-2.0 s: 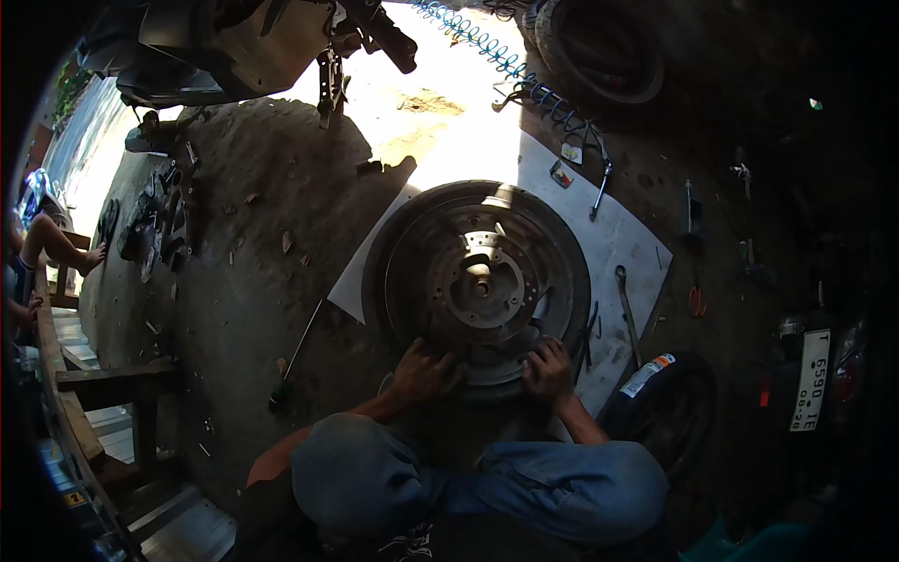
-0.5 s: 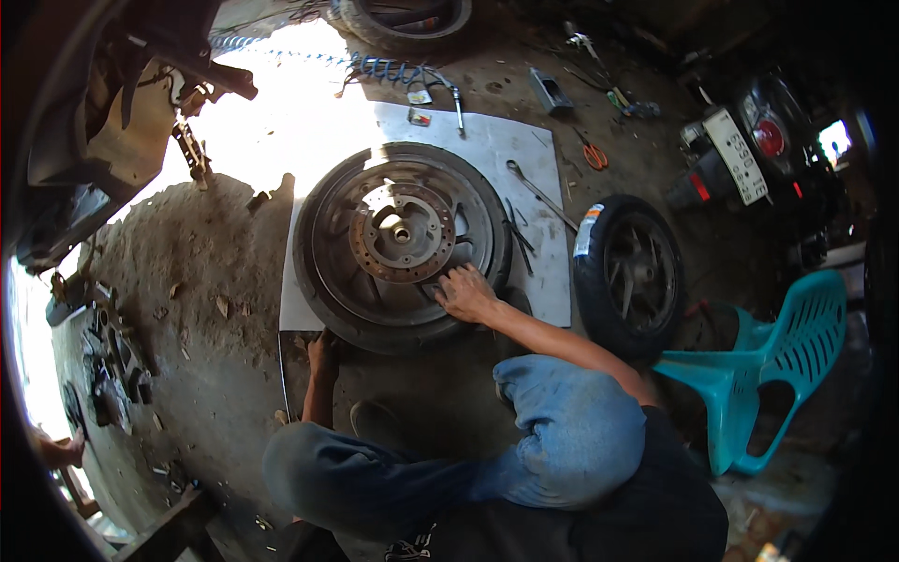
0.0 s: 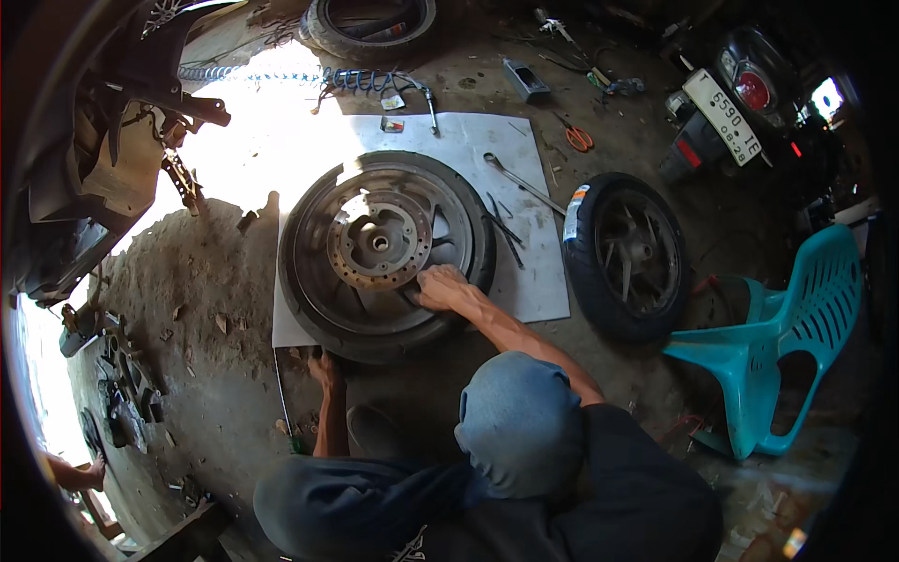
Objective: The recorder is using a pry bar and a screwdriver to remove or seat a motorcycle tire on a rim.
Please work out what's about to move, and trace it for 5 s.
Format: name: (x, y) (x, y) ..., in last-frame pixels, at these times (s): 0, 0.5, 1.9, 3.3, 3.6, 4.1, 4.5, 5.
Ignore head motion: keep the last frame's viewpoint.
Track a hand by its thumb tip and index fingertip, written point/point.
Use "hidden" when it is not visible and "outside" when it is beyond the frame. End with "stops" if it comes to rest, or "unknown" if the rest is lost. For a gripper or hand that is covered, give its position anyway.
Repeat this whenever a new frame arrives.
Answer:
motorcycle wheel with worn tire and brake disc: (382, 250) (388, 277) (365, 306) (400, 313) (400, 313) (400, 313) (423, 309) (394, 330)
left hand: (324, 345)/(328, 348) (339, 381)/(338, 380) (405, 378)/(398, 367) (296, 370)/(291, 383) (296, 371)/(290, 384) (290, 403)/(289, 420) (286, 445)/(282, 446) (367, 490)/(357, 488)
right hand: (414, 299)/(425, 288) (439, 314)/(444, 308) (453, 340)/(458, 330) (551, 332)/(558, 337) (549, 336)/(555, 340) (541, 336)/(548, 339) (472, 357)/(470, 342) (471, 354)/(464, 344)

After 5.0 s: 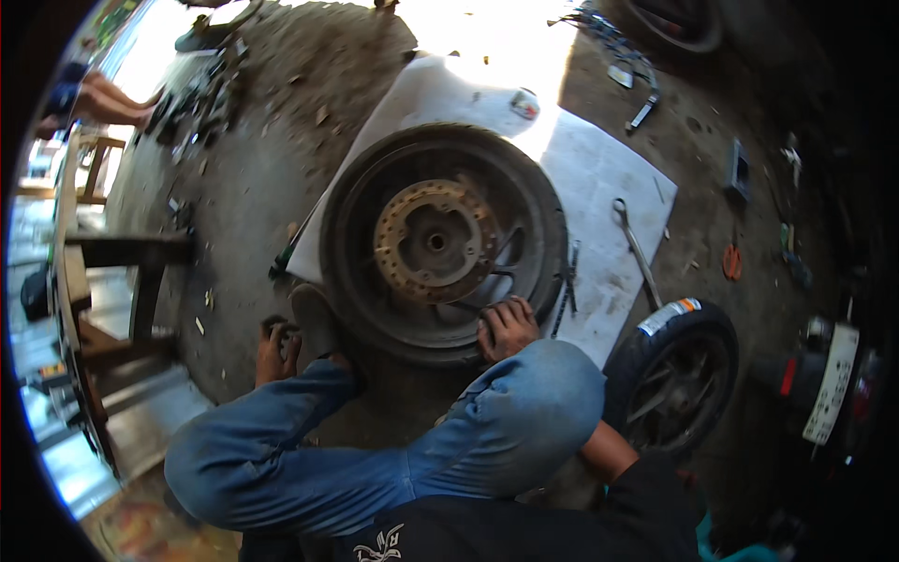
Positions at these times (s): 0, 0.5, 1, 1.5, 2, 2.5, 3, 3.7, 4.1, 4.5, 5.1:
motorcycle wheel with worn tire and brake disc: (440, 243) (416, 241) (418, 232) (428, 242) (435, 243) (433, 244) (444, 249) (444, 246) (446, 246) (439, 243) (439, 226)
left hand: (296, 336)/(293, 328) (400, 335)/(398, 317) (404, 343)/(405, 325) (407, 321)/(405, 311) (406, 311)/(402, 306) (372, 305)/(376, 301) (400, 114)/(397, 128) (333, 183)/(343, 194) (343, 169)/(351, 189) (333, 175)/(335, 199) (344, 162)/(347, 177)
right hand: (482, 325)/(485, 312) (466, 325)/(483, 317) (467, 324)/(478, 318) (465, 311)/(475, 312) (478, 297)/(507, 293) (569, 314)/(593, 307) (568, 319)/(589, 311) (567, 318)/(582, 308) (566, 318)/(584, 310) (564, 322)/(576, 318) (582, 319)/(605, 307)

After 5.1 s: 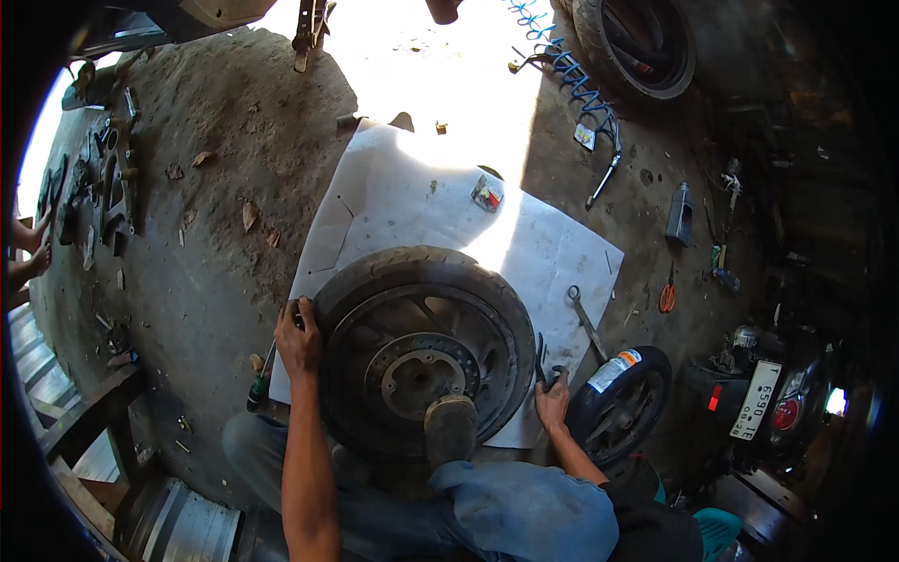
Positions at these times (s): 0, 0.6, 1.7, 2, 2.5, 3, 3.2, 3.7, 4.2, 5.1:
flat metal tire pry bar: (541, 368) (541, 358) (550, 340) stops
small plastic piece with red and white label: (487, 195) (487, 195) (487, 195) (492, 198) (487, 208) (420, 275) stops
right hand: (542, 383)/(560, 369) (538, 398)/(559, 388) (487, 217)/(501, 183) (492, 205)/(494, 173) (491, 212)/(499, 194) (434, 281)/(433, 265) (429, 283)/(428, 266) (441, 282)/(432, 270) (445, 280)/(431, 266) (575, 336)/(585, 317)

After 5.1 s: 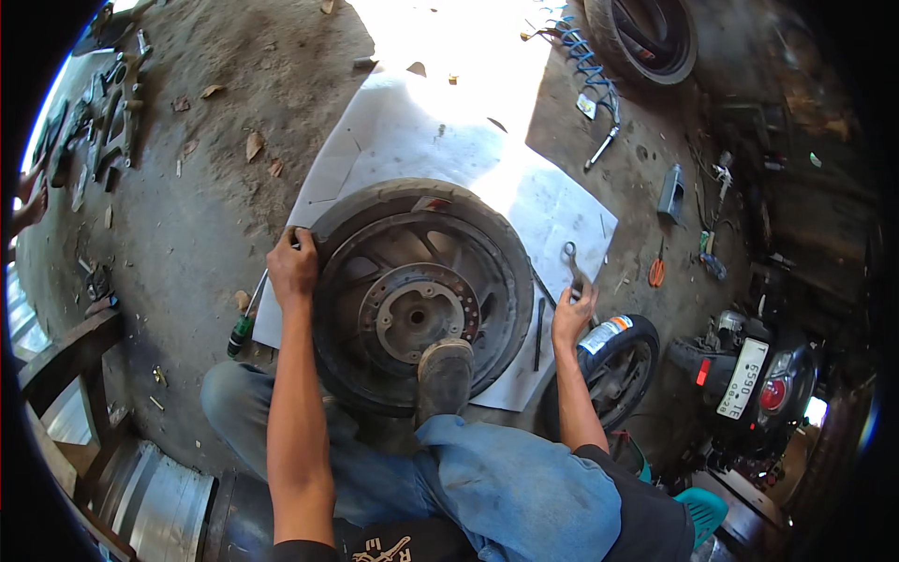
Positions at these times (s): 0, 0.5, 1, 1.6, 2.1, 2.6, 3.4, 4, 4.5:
motorcycle wheel with worn tire and brake disc: (420, 303) (421, 304) (416, 303) (415, 302) (412, 301) (414, 303) (401, 312) (409, 305) (415, 302)
flat metal tire pry bar: (544, 287) (547, 295) (555, 280) (501, 187) (458, 186) (451, 195) (448, 196) (452, 186) (446, 192)
left hand: (300, 227)/(297, 226) (298, 228)/(294, 230) (303, 230)/(300, 232) (305, 230)/(300, 231) (305, 231)/(303, 232) (307, 231)/(302, 232) (372, 231)/(358, 215) (437, 202)/(425, 195) (427, 207)/(419, 200)
right hand: (571, 290)/(582, 272) (556, 326)/(569, 318) (568, 299)/(574, 294) (539, 187)/(542, 182) (478, 182)/(483, 172) (456, 191)/(467, 178) (470, 186)/(476, 185) (463, 177)/(464, 163) (462, 185)/(464, 173)

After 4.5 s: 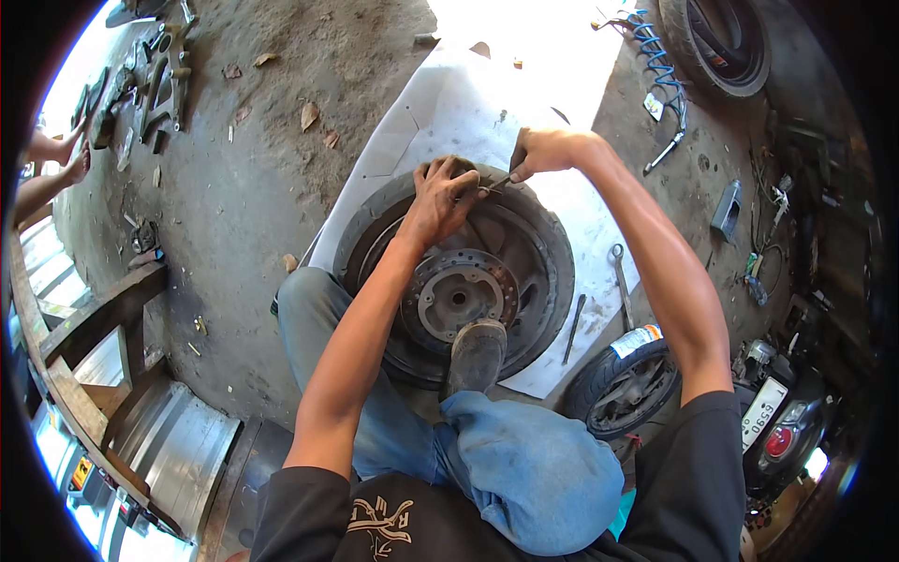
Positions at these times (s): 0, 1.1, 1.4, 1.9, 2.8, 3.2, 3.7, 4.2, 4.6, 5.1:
flat metal tire pry bar: (501, 181) (497, 201) (497, 203) (499, 214) (527, 227) (533, 206) (495, 174) (483, 176) (494, 175) (496, 179)
left hand: (481, 195)/(474, 187) (490, 202)/(479, 178) (488, 202)/(480, 174) (480, 192)/(478, 172) (430, 193)/(431, 174) (438, 194)/(430, 167) (451, 221)/(469, 191) (446, 213)/(464, 190) (468, 206)/(475, 193) (469, 209)/(482, 194)
right hand: (518, 179)/(522, 165) (505, 205)/(513, 211) (503, 208)/(517, 213) (499, 227)/(516, 222) (520, 247)/(527, 246) (551, 214)/(551, 200) (512, 163)/(524, 154) (489, 174)/(498, 163) (504, 171)/(517, 158) (503, 182)/(519, 176)

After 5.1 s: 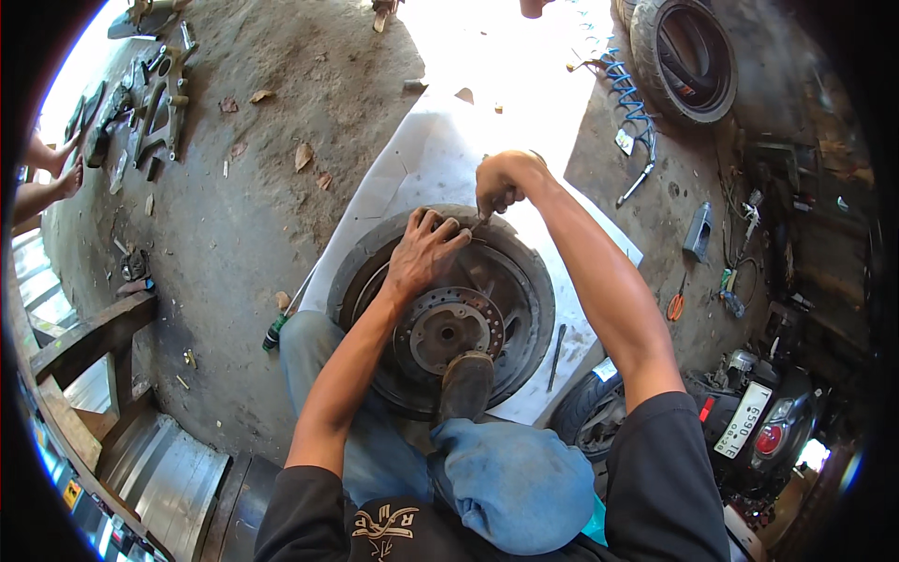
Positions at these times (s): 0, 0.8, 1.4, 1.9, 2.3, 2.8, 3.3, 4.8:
motorcycle wheel with worn tire and brake disc: (444, 322) (446, 323) (447, 321) (450, 322) (451, 323) (443, 320) (438, 322) (468, 321)
flat metal tire pry bar: (480, 221) (486, 248) (474, 274) (477, 277) (485, 279) (490, 281) (494, 277) (480, 296)
left hand: (455, 249)/(468, 235) (451, 253)/(464, 239) (446, 258)/(458, 247) (464, 257)/(466, 218) (466, 255)/(469, 211) (473, 259)/(469, 214) (476, 254)/(472, 215) (460, 247)/(467, 216)
right hand: (487, 223)/(502, 218) (486, 253)/(503, 268) (471, 290)/(477, 299) (492, 284)/(494, 292) (490, 286)/(495, 292) (499, 283)/(497, 277) (512, 278)/(498, 276) (499, 332)/(496, 333)

